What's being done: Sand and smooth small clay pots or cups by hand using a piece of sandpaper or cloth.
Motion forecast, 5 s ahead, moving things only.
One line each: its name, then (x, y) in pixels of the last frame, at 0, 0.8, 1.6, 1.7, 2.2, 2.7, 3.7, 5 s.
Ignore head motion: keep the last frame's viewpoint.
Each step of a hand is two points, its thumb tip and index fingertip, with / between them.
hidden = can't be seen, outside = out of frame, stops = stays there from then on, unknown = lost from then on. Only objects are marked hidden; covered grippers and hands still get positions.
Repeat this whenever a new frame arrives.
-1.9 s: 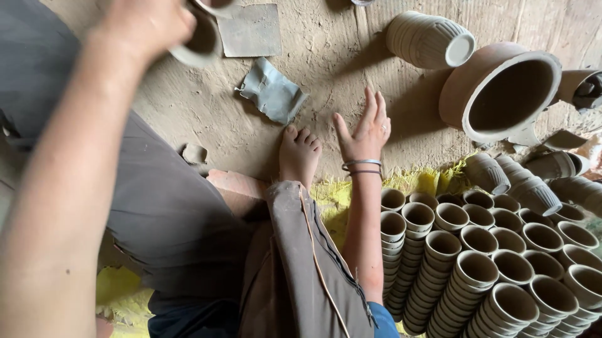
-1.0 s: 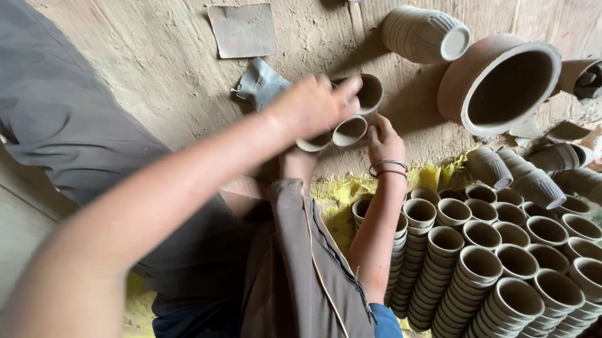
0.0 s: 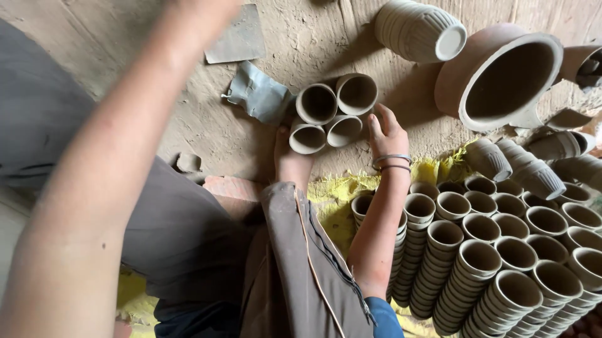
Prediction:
blue-grey sandpaper piece: (258, 93) (258, 93) (220, 73) (224, 66) (228, 78) (222, 82) (294, 122) (279, 105)
small ribbed clay cup: (316, 103) (316, 103) (316, 103) (316, 103) (302, 88) (290, 81) (328, 122) (300, 108)
left hand: (290, 8)/(277, 14) (251, 93)/(205, 54) (232, 89)/(224, 84) (234, 90)/(225, 87) (237, 95)/(227, 90) (232, 102)/(223, 98) (302, 176)/(286, 145) (278, 103)/(294, 75)
right hand: (369, 116)/(378, 104) (328, 115)/(319, 95) (331, 110)/(325, 90) (323, 117)/(323, 88) (324, 110)/(317, 89) (310, 102)/(312, 85) (361, 110)/(331, 94) (332, 73)/(311, 76)

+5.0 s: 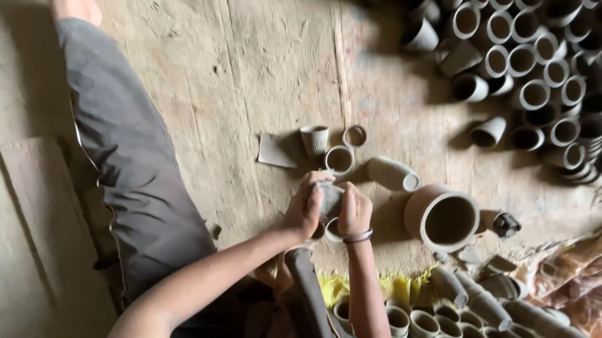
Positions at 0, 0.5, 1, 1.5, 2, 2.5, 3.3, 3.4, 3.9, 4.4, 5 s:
blue-grey sandpaper piece: (326, 195) (344, 226) (327, 202) (338, 213) (329, 203) (327, 197) (283, 207) (282, 209) (280, 203) (297, 194) (317, 225)
small ribbed clay cup: (337, 201) (349, 229) (346, 211) (347, 212) (348, 213) (348, 207) (398, 219) (400, 221) (414, 232) stops
small ribbed clay cup: (336, 229) (336, 229) (336, 229) (336, 229) (336, 229) (336, 229) (336, 229) (336, 229) (378, 207) (344, 226) (325, 228)
left hand: (321, 195)/(332, 183) (342, 241)/(356, 230) (335, 197)/(344, 186) (337, 234)/(348, 216) (328, 196)/(334, 189) (329, 190)/(336, 184) (280, 184)/(296, 192) (280, 185)/(295, 193) (273, 181)/(288, 181) (288, 177)/(303, 164) (318, 218)/(327, 192)
right hand: (352, 188)/(337, 188) (343, 205)/(331, 207) (341, 204)/(343, 196) (341, 201)/(328, 202) (344, 197)/(337, 199) (352, 193)/(340, 199) (376, 221)/(395, 213) (371, 221)/(379, 207) (367, 226)/(369, 218) (348, 225)/(339, 209) (325, 219)/(313, 216)

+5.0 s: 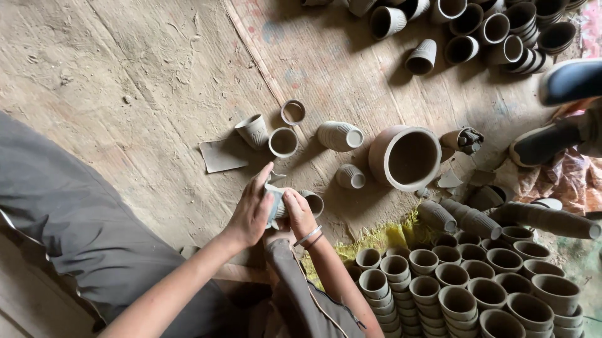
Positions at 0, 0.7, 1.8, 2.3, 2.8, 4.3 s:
blue-grey sandpaper piece: (273, 204) (268, 206) (266, 188) (274, 204) (286, 203) (235, 201)
small ribbed clay cup: (281, 204) (278, 209) (279, 191) (284, 204) hidden (351, 178)
left hand: (270, 198)/(272, 169) (261, 187)/(274, 181) (257, 179)/(269, 169) (284, 206)/(284, 190) (282, 209)/(288, 189) (218, 183)/(236, 180)
right hand: (287, 194)/(277, 195) (285, 197)/(290, 192) (289, 185)/(281, 181) (291, 183)/(285, 191) (289, 190)/(280, 196) (321, 211)/(316, 191)

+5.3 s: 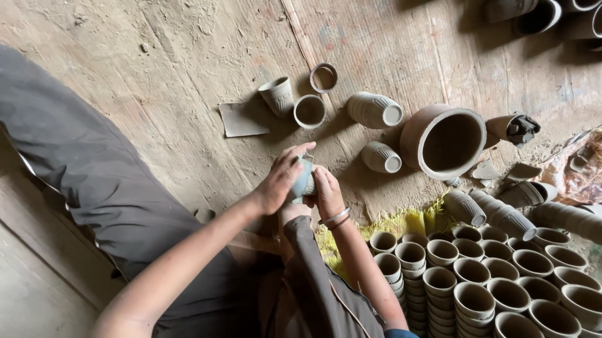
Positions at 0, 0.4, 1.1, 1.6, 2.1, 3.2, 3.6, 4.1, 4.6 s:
blue-grey sandpaper piece: (299, 178) (303, 185) (308, 185) (299, 166) (304, 170) (305, 176) (273, 183) (269, 179) (272, 173)
small ribbed clay cup: (309, 181) (313, 190) (312, 180) (311, 172) (313, 172) (359, 177) (385, 162) stops
small ribbed clay cup: (307, 193) (307, 193) (307, 193) (307, 193) (307, 193) (307, 193) (307, 193) (302, 190) (335, 186)
left hand: (296, 164)/(309, 144) (300, 211)/(312, 185) (312, 197)/(319, 175) (297, 158)/(306, 144) (306, 172)/(316, 156) (295, 158)/(313, 162) (259, 163)/(278, 163) (255, 159)/(276, 158) (257, 155)/(280, 149)
right hand: (320, 170)/(307, 172) (317, 169)/(307, 182) (317, 166)/(300, 171) (321, 164)/(319, 159) (323, 159)/(311, 164) (353, 181)/(374, 169) (382, 164)/(408, 158) (312, 203)/(308, 191) (360, 177)/(328, 159)

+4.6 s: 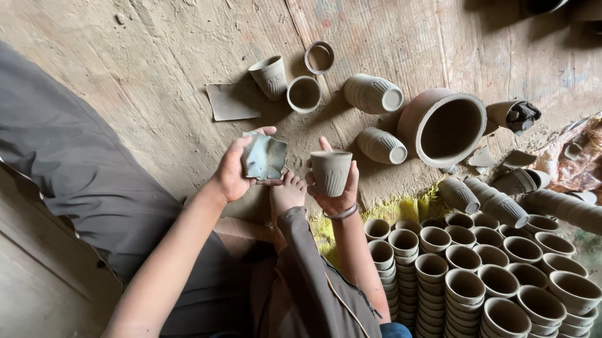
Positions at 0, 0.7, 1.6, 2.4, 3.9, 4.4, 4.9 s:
blue-grey sandpaper piece: (263, 157) (307, 181) (302, 174) (299, 169) (285, 154) (303, 168) (288, 168)
small ribbed clay cup: (330, 173) hidden hidden hidden (299, 157) (321, 162) (346, 168)
left hand: (247, 137)/(272, 131) (302, 202)/(315, 173) (311, 193)/(314, 173) (303, 187)/(307, 173) (285, 148)/(288, 137) (276, 138)/(287, 135) (271, 145)/(291, 150)
right hand: (356, 161)/(322, 142) (318, 165)/(297, 166) (314, 157)/(299, 164) (305, 157)/(296, 166) (310, 146)/(305, 148) (308, 152)/(293, 154) (347, 152)/(327, 157)

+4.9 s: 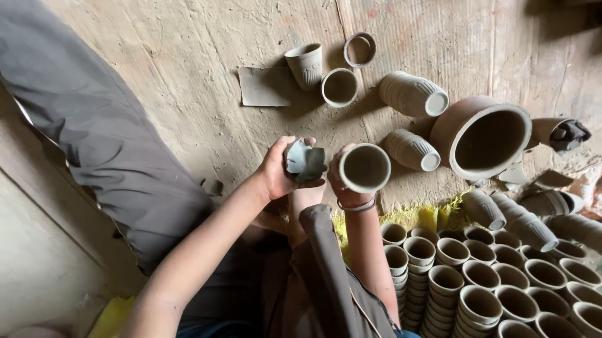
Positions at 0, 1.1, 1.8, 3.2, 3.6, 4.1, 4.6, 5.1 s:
blue-grey sandpaper piece: (305, 161) (274, 160) (282, 163) (281, 151) (307, 149) (326, 166) (322, 169) (346, 173)
small ribbed clay cup: (364, 168) (420, 152) stops
small ribbed clay cup: (340, 87) (340, 87) (340, 87) (352, 168) (329, 174) (334, 173) (335, 171) hidden
left hand: (290, 136)/(310, 142) (274, 145)/(283, 133) (284, 149)/(292, 136) (269, 134)/(290, 127) (312, 132)/(332, 125) (334, 149)/(341, 128) (331, 178)/(337, 167) (347, 188)/(354, 166)
right hand: (368, 152)/(346, 155) (292, 167)/(294, 158) (290, 169)/(294, 160) (382, 149)/(348, 136) (352, 171)/(333, 142) (350, 157)/(329, 153) (355, 155)/(332, 155) (334, 170)/(328, 166)

